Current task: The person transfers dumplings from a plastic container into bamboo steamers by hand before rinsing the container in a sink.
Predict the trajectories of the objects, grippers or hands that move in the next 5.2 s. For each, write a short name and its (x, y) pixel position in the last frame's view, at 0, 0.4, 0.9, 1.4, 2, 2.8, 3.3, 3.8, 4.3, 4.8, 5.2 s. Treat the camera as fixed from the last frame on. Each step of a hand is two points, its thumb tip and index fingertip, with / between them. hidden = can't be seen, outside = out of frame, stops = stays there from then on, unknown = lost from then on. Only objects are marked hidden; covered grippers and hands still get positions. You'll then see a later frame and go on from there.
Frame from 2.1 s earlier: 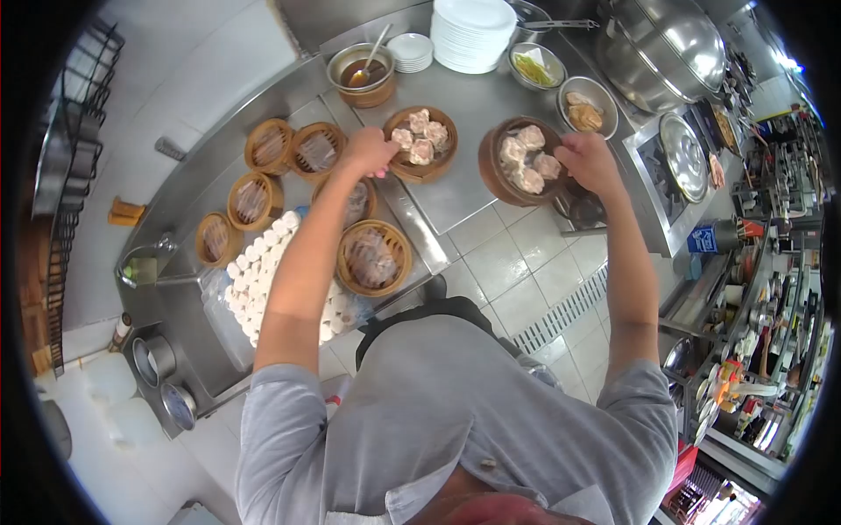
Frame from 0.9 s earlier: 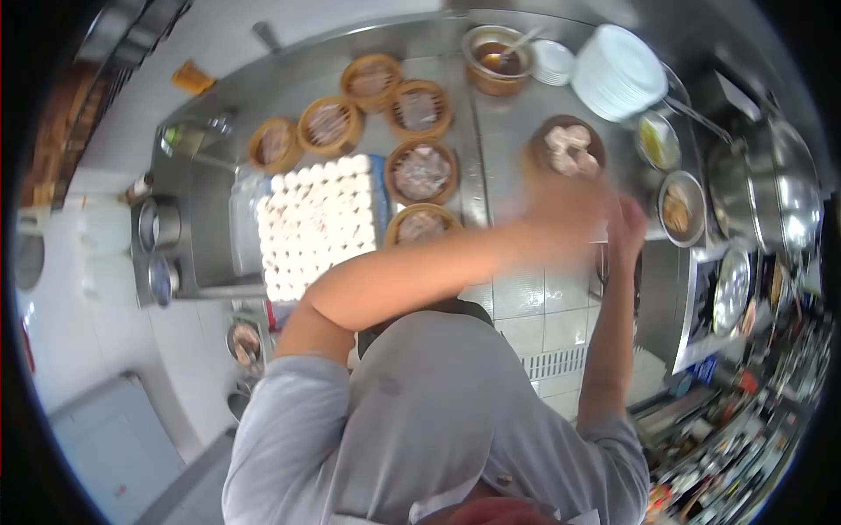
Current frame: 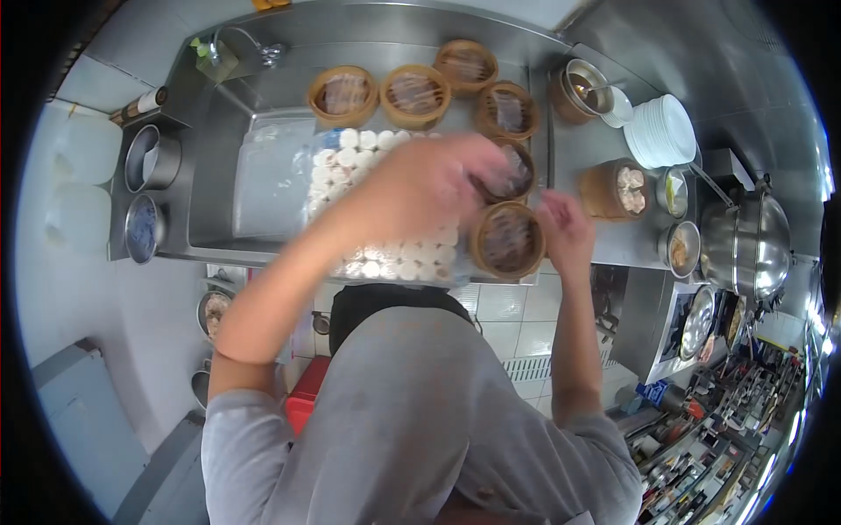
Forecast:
white dumpling: hidden hidden hidden hidden (367, 138) (348, 123) (383, 131) (475, 186) (512, 234) (506, 228) (503, 223)
white dumpling: hidden hidden hidden hidden (388, 139) (365, 130) (409, 150) (548, 219) (538, 233) (516, 224) (523, 230)
left hand: (477, 196)/(505, 167) (355, 125)/(343, 127) (344, 141)/(338, 142) (358, 142)/(355, 129) (368, 155)/(374, 137) (363, 129)/(361, 122) (386, 151)/(399, 123) (478, 208)/(496, 172) (502, 240)/(516, 227) (501, 234)/(509, 224) (416, 147)/(410, 127)
right hand: (540, 205)/(545, 194) (451, 127)/(467, 144) (452, 127)/(458, 145) (459, 121)/(460, 139) (455, 128)/(461, 147) (360, 141)/(361, 120) (404, 155)/(406, 138) (551, 235)/(563, 209) (540, 248)/(556, 233) (528, 241)/(532, 222) (528, 235)/(545, 216)

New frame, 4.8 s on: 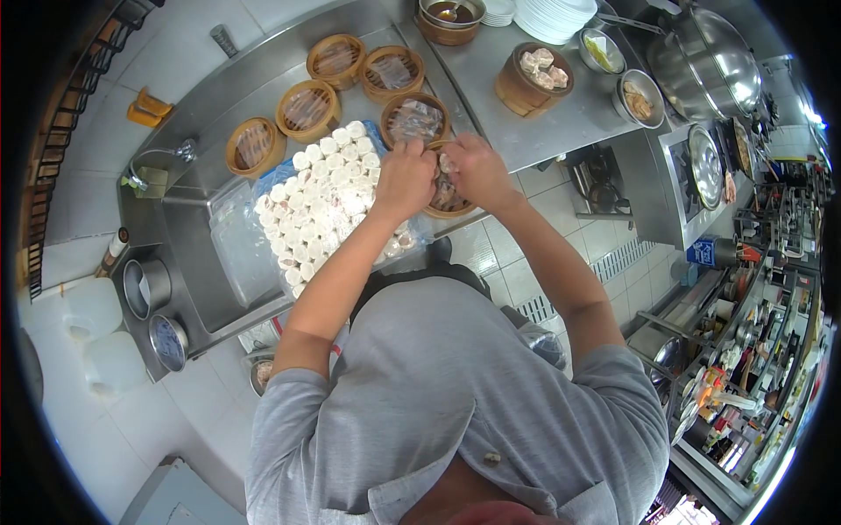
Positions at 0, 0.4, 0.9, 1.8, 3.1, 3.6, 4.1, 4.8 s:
white dumpling: hidden hidden hidden (302, 154) (457, 187) (451, 187) (448, 187) (441, 183)
left hand: (429, 180)/(431, 166) (318, 153)/(306, 141) (307, 162)/(303, 153) (308, 158)/(303, 149) (315, 151)/(308, 146) (315, 164)/(315, 146) (325, 157)/(318, 146) (321, 155)/(315, 147)
right hand: (458, 171)/(449, 152) (442, 166)/(447, 140) (387, 182)/(387, 158) (329, 188)/(327, 164) (457, 194)/(470, 182) (456, 205)/(472, 180) (460, 199)/(474, 177) (434, 181)/(447, 161)

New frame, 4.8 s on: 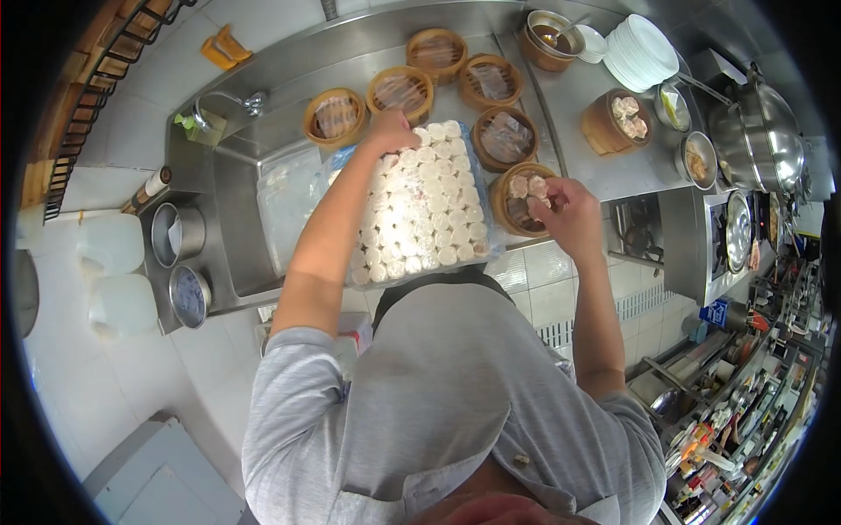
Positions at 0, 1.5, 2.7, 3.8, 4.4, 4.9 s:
light lined bamboo steamer: (528, 199) (528, 199) (528, 199) (639, 107) stops
white dumpling: (419, 136) (521, 206) (529, 211) hidden hidden hidden
left hand: (414, 144)/(406, 134) (513, 205)/(526, 176) (490, 193)/(488, 175) (456, 165)/(458, 159) (393, 131)/(389, 128) (424, 120)/(418, 130)
right hand: (535, 202)/(549, 186) (514, 225)/(526, 189) (535, 217)/(534, 205) (666, 124)/(667, 127) (668, 121)/(668, 136) (456, 117)/(471, 128)

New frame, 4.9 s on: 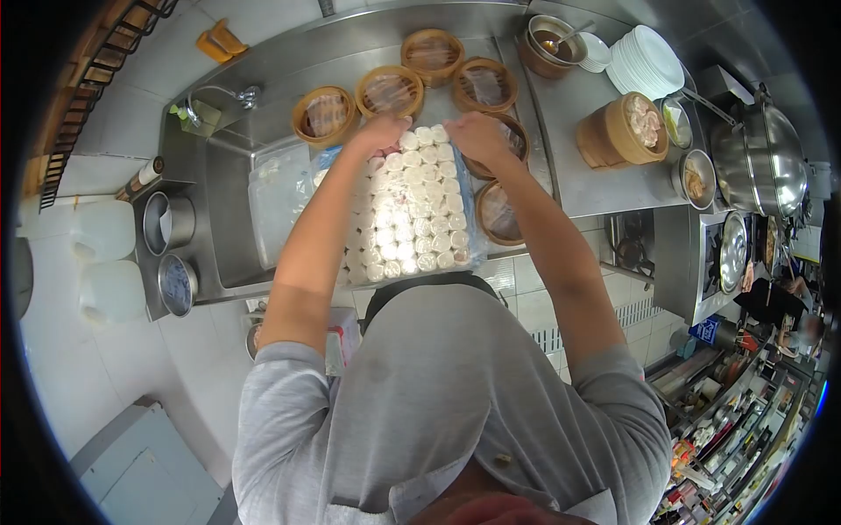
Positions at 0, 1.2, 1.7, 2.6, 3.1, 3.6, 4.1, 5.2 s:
white dumpling: hidden (480, 170) (518, 220) (518, 202) (508, 200) (515, 200) stops
white dumpling: hidden (463, 160) (506, 212) (456, 185) (479, 212) (533, 241) (568, 218) (531, 211)
white dumpling: hidden (444, 154) (480, 205) (434, 200) (454, 210) (502, 233) (490, 212) hidden
left hand: (413, 124)/(407, 133) (460, 174)/(464, 149) (496, 207)/(501, 195) (443, 192)/(451, 172) (464, 227)/(470, 187) (499, 250)/(519, 205) (500, 230)/(499, 192) (507, 216)/(511, 212)
right hand: (444, 122)/(460, 133) (483, 155)/(477, 157) (526, 207)/(510, 203) (516, 210)/(523, 193) (503, 214)/(514, 189) (525, 247)/(520, 227) (556, 223)/(559, 207) (528, 223)/(536, 200)

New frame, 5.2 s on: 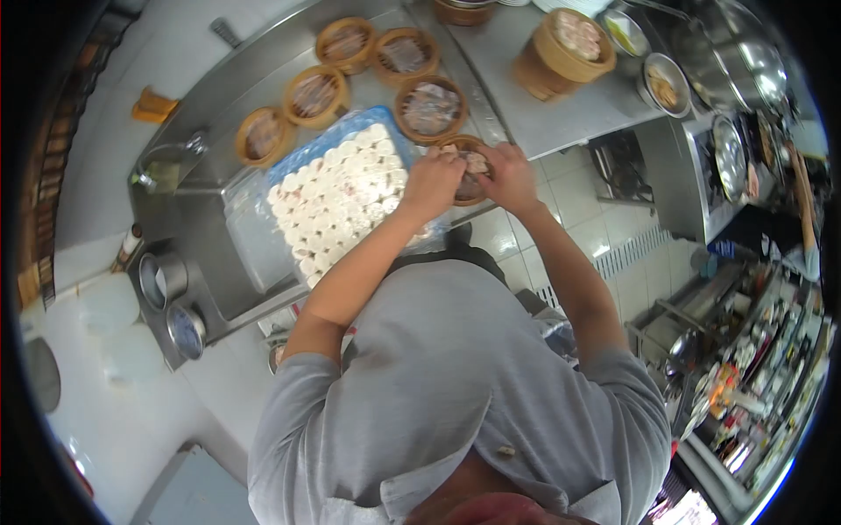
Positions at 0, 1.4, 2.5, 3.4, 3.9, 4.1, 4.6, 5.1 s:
clump of white dumplings: hidden hidden hidden (271, 205) (256, 212) (237, 218) (269, 226) (337, 232)
white dumpling: hidden hidden hidden hidden (275, 226) (258, 229) (293, 219) (376, 224)
left hand: (455, 176)/(458, 170) (277, 200)/(277, 191) (281, 202)/(279, 190) (276, 218)/(283, 191) (267, 220)/(261, 199) (245, 220)/(240, 207) (280, 244)/(272, 207) (352, 247)/(347, 213)
right hand: (483, 176)/(482, 150) (374, 130)/(390, 129) (379, 152)/(394, 138) (379, 150)/(392, 138) (343, 178)/(348, 156) (292, 236)/(287, 199) (292, 235)/(290, 208) (370, 236)/(363, 213)

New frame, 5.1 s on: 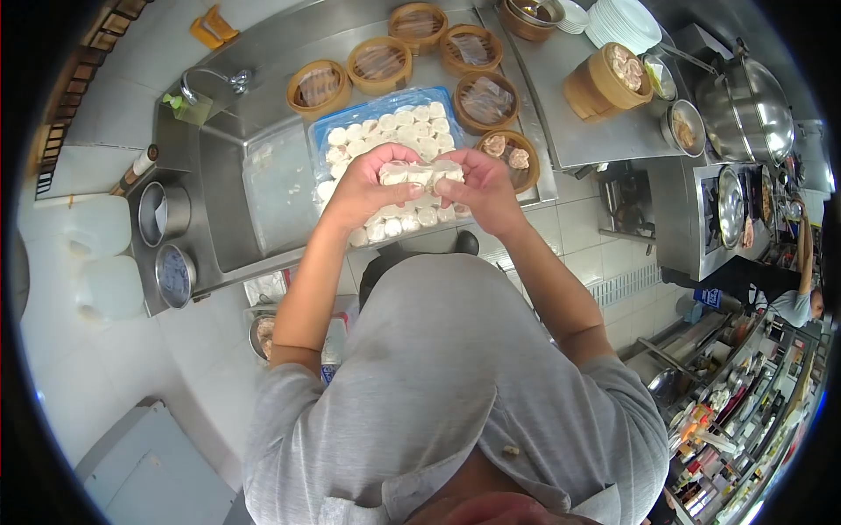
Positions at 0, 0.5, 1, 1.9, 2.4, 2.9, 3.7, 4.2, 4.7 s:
light lined bamboo steamer: (506, 161) (506, 161) (506, 161) (506, 161) (508, 162) (638, 74) (641, 66) stops
dark lined bamboo steamer: (486, 101) (486, 101) (486, 101) (486, 101) (486, 101) (486, 101) (486, 101) (496, 122) (525, 147)
clump of white dumplings: (406, 175) (429, 191) (372, 184) (394, 177) (393, 191) (399, 193) (408, 188) (412, 180) (446, 174)
white dumpling: (448, 175) (474, 186) (554, 149) (515, 175) (514, 176) hidden hidden hidden hidden
left hand: (419, 191)/(417, 161) (433, 201)/(441, 175) (374, 191)/(378, 167) (394, 185)/(400, 164) (392, 199)/(396, 175) (396, 200)/(400, 175) (408, 196)/(411, 170) (418, 185)/(419, 166) (447, 164)/(450, 165)
right hand: (441, 183)/(435, 162) (483, 182)/(459, 175) (547, 159)/(549, 146) (530, 167)/(539, 164) (523, 141)/(526, 138) (666, 77)/(666, 87) (682, 67)/(684, 71) (506, 154)/(507, 143) (491, 187)/(488, 148)

